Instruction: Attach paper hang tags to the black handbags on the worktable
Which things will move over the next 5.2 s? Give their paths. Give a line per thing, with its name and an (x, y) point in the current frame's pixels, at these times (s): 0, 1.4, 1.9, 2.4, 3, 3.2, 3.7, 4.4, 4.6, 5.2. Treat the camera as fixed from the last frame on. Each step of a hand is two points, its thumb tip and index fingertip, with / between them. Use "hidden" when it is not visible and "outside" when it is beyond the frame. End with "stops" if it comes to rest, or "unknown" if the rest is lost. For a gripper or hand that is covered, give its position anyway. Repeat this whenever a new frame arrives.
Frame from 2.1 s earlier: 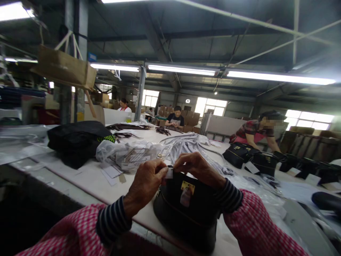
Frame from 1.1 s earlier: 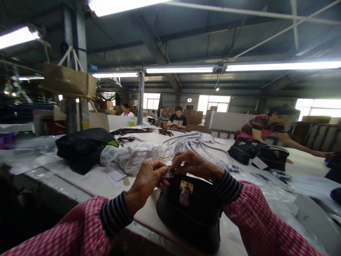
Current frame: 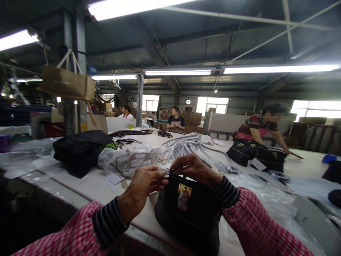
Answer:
right hand: (172, 175)/(172, 172) (171, 171)/(172, 175) (172, 172)/(172, 174) (171, 172)/(169, 174) (169, 175)/(171, 178) (167, 184)/(168, 177) (172, 174)/(173, 176) (168, 175)/(169, 173) stops

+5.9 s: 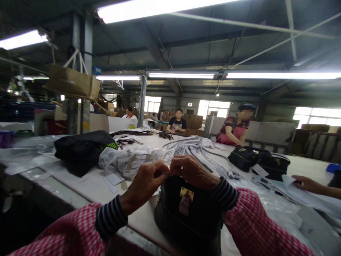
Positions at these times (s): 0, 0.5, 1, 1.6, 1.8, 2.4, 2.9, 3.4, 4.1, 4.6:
left hand: (168, 174)/(169, 176) (168, 177)/(168, 178) (168, 177)/(167, 176) (166, 177)/(165, 174) (163, 166)/(163, 176) (165, 178)/(166, 186) (167, 170)/(167, 185) (170, 173)/(166, 181) (166, 176)/(165, 175) (164, 175)/(165, 176)
right hand: (172, 172)/(173, 176) (171, 174)/(170, 175) (173, 172)/(173, 177) (171, 176)/(174, 182) (170, 177)/(174, 183) (169, 178)/(175, 186) (171, 177)/(175, 183) (170, 175)/(174, 181) (171, 176)/(173, 180) (168, 177)/(166, 178)

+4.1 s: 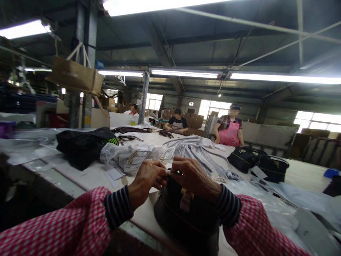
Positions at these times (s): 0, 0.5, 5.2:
left hand: (167, 173)/(167, 172) (166, 172)/(167, 173) (173, 179)/(169, 184)
right hand: (172, 174)/(175, 177) (170, 174)/(168, 175) outside

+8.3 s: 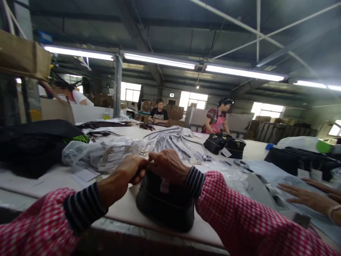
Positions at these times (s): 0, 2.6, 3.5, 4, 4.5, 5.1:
black handbag with gold clasp: (166, 199) (172, 178) stops
small white paper piece: hidden hidden hidden hidden (224, 187) (189, 217)
right hand: (151, 166)/(150, 160) (241, 210)/(233, 212) (226, 183)/(224, 180) (233, 182)/(236, 186) (224, 188)/(230, 183) (203, 211)/(202, 210)

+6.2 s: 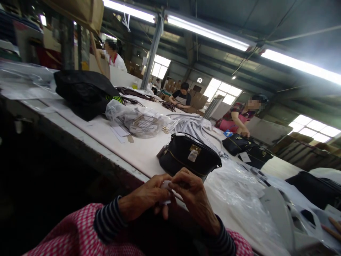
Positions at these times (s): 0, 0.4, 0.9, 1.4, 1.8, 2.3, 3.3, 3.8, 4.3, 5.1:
black handbag with gold clasp: (189, 158) (189, 158) (189, 158) (189, 158) (186, 161) (186, 165) (199, 162) (200, 160) (199, 162) (199, 159)
small white paper piece: (166, 191) (169, 187) (174, 180) (160, 159) (170, 154) (168, 155) (163, 156) (161, 159) (170, 170) (161, 158)
left hand: (177, 194)/(179, 192) (179, 184)/(181, 195) (167, 179)/(170, 174) (162, 157)/(160, 161) (174, 153)/(171, 156) unknown
right hand: (171, 183)/(173, 190) (175, 182)/(176, 189) (181, 175)/(180, 182) (198, 171)/(201, 165) (218, 160)/(217, 156) (223, 164)/(222, 156) (173, 163)/(168, 160) (167, 162)/(168, 165) (168, 160)/(169, 162) (167, 161)/(168, 165)

